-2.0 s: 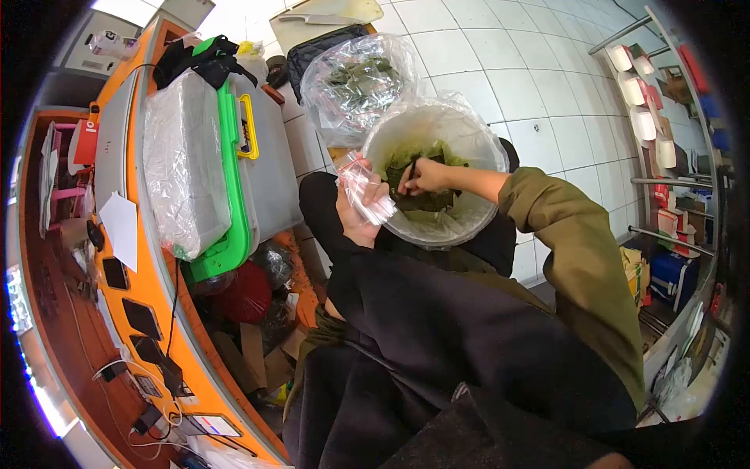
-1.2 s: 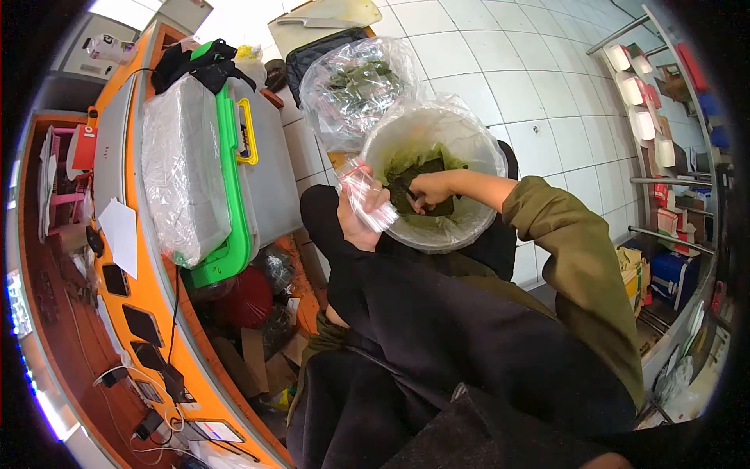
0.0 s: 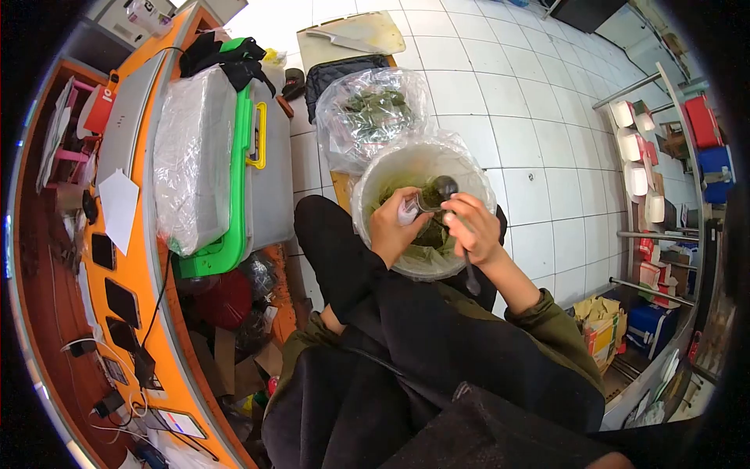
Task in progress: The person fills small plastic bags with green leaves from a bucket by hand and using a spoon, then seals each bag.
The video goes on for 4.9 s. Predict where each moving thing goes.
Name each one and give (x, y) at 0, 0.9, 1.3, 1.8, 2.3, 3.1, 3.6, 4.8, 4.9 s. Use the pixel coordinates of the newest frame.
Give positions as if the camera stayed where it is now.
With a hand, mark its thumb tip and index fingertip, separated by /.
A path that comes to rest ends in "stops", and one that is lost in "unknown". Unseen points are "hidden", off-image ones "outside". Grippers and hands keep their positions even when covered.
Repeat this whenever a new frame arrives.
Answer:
black long-handled spoon: (458, 232) (436, 224) hidden hidden hidden hidden hidden hidden hidden
bundle of small clear zip bags: (407, 211) (399, 210) (393, 205) (383, 204) (381, 200) (382, 209) (354, 219) (324, 225) (332, 225)
small clear zip bag: (429, 202) (423, 196) (418, 200) (419, 196) (414, 198) (417, 204) (380, 211) hidden hidden
left hand: (430, 213)/(417, 191) (424, 209)/(402, 173) (417, 201)/(412, 192) (410, 196)/(405, 188) (407, 187)/(402, 184) (407, 200)/(405, 193) (366, 211)/(363, 206) (318, 200)/(306, 182) (332, 201)/(324, 184)
right hand: (451, 220)/(452, 216) (446, 200)/(441, 198) (434, 201)/(436, 197) (435, 193)/(442, 193) (421, 202)/(424, 199) (424, 195)/(429, 197) (377, 206)/(382, 203) (373, 179)/(372, 156) (359, 208)/(363, 190)

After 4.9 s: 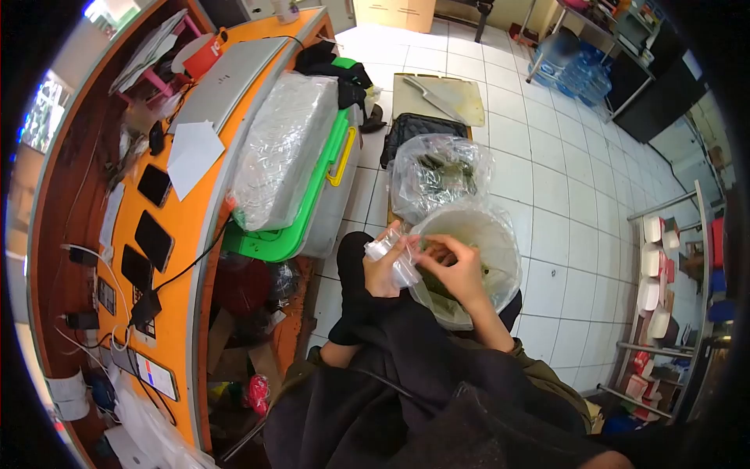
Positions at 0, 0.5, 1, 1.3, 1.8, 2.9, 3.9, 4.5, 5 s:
black long-handled spoon: hidden hidden hidden hidden hidden hidden (455, 254) (449, 267) (449, 270)
bundle of small clear zip bags: (393, 258) (413, 248) (416, 242) (436, 254) (441, 259) (439, 250) (421, 247) stops
small clear zip bag: hidden (442, 255) (499, 244) (459, 256) hidden (470, 251) (432, 242) stops
left hand: (403, 238)/(397, 222) (440, 244)/(434, 239) (441, 248)/(439, 248) (460, 260)/(453, 252) (451, 275)/(445, 262) (465, 253)/(463, 229) (424, 239)/(430, 222) (430, 237)/(433, 221) (431, 238)/(434, 224)
right hand: (425, 252)/(432, 239) (457, 243)/(460, 238) (499, 238)/(501, 237) (460, 263)/(462, 257) (456, 269)/(464, 276) (495, 238)/(487, 250) (453, 261)/(448, 257) (444, 280)/(453, 285) (451, 282)/(452, 285)

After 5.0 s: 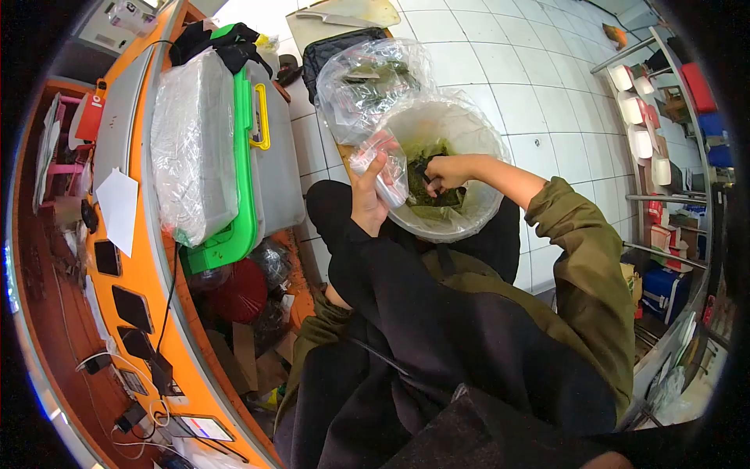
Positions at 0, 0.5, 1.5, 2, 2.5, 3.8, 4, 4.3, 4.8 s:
black long-handled spoon: (425, 178) (437, 165) (469, 190) (450, 186) (450, 186) hidden hidden hidden hidden
bundle of small clear zip bags: (381, 168) (379, 169) (418, 175) (413, 173) (398, 181) (375, 159) (378, 156) (400, 154) (383, 152)
small clear zip bag: (393, 156) (402, 163) (441, 164) (438, 163) (436, 158) hidden hidden hidden hidden
left hand: (383, 152)/(382, 135) (399, 161)/(388, 137) (440, 174)/(423, 151) (435, 168)/(418, 151) (427, 161)/(425, 151) (379, 146)/(361, 118) (386, 138)/(356, 110) (415, 143)/(404, 118) (418, 141)/(413, 146)
right hand: (433, 190)/(436, 192) (435, 171)/(438, 178) (464, 184)/(465, 177) (474, 181)/(461, 161) (449, 153)/(449, 140) (424, 86)/(419, 62) (411, 151)/(407, 129) (433, 138)/(432, 135) (437, 144)/(446, 146)

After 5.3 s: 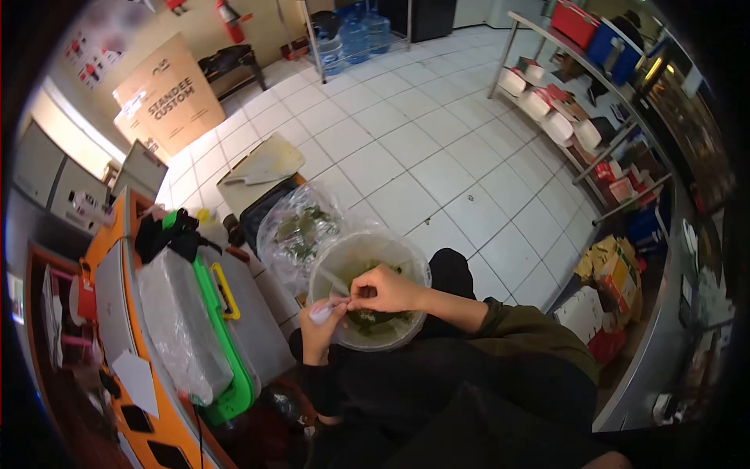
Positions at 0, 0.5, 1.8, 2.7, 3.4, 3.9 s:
black long-handled spoon: hidden hidden (352, 280) (358, 320) (363, 309) (356, 276)
bundle of small clear zip bags: (320, 312) (321, 303) (303, 315) (312, 313) stops
small clear zip bag: (339, 290) (338, 282) (310, 309) (314, 301) (317, 298) (323, 297)
left hand: (347, 304)/(349, 303) (340, 298)/(330, 294) (290, 314)/(294, 290) (301, 306)/(304, 288) (309, 302)/(306, 287) (327, 296)/(316, 281)
right hand: (352, 306)/(362, 302) (354, 292)/(365, 293) (352, 288)/(352, 285) (357, 319)/(353, 320) (361, 316)/(368, 315) (351, 280)/(358, 285)

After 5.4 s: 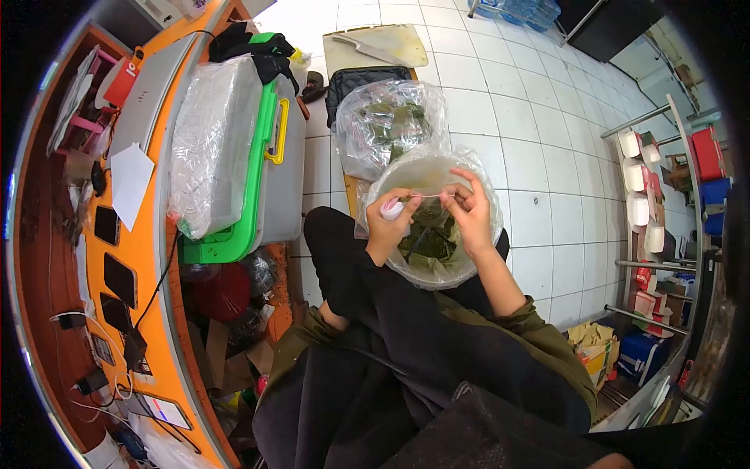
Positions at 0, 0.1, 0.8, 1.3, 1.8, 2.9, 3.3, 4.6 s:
bundle of small clear zip bags: (391, 209) (391, 209) (396, 212) (383, 196) (382, 201) (364, 199) (389, 208) (393, 197)
small clear zip bag: (429, 206) (429, 205) (430, 214) (469, 71) hidden hidden hidden hidden
small clear zip bag: hidden hidden hidden hidden (406, 184) (427, 187) (406, 200) (403, 184)
left hand: (417, 199)/(416, 197) (418, 200)/(416, 195) (423, 208)/(421, 209) (388, 185)/(387, 171) (386, 183)/(384, 178) (393, 201)/(377, 195) (402, 215)/(392, 211) (406, 208)/(396, 206)
right hand: (442, 195)/(444, 186) (440, 195)/(442, 190) (433, 206)/(432, 201) (458, 124)/(463, 89) (408, 191)/(413, 191) (419, 200)/(431, 166) (406, 211)/(399, 192) (406, 208)/(399, 162)

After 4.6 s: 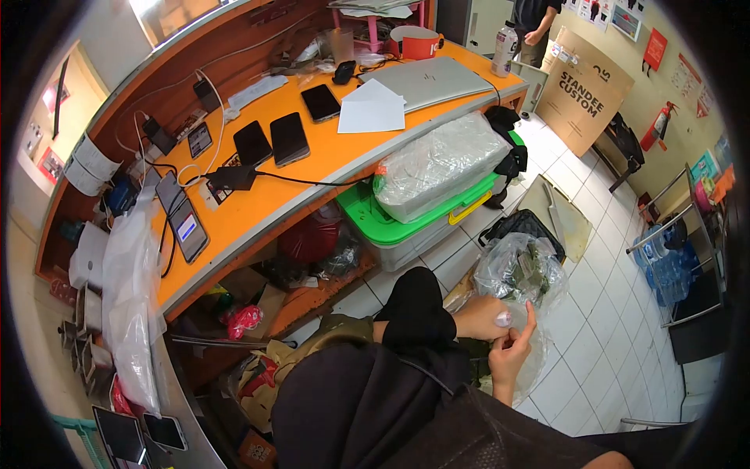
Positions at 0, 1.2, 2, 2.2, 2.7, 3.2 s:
bundle of small clear zip bags: (503, 318) (493, 309) (494, 307) (502, 332) (545, 370) (564, 372)
left hand: (503, 331)/(498, 324) (499, 325)/(501, 309) (499, 318)/(506, 307) (516, 341)/(517, 331) (543, 383)/(555, 377) (548, 397)/(562, 395)
right hand: (506, 330)/(532, 304) (507, 335)/(535, 308) (510, 334)/(538, 308) (520, 345)/(527, 346) (549, 393)/(547, 401) (543, 397)/(540, 404)

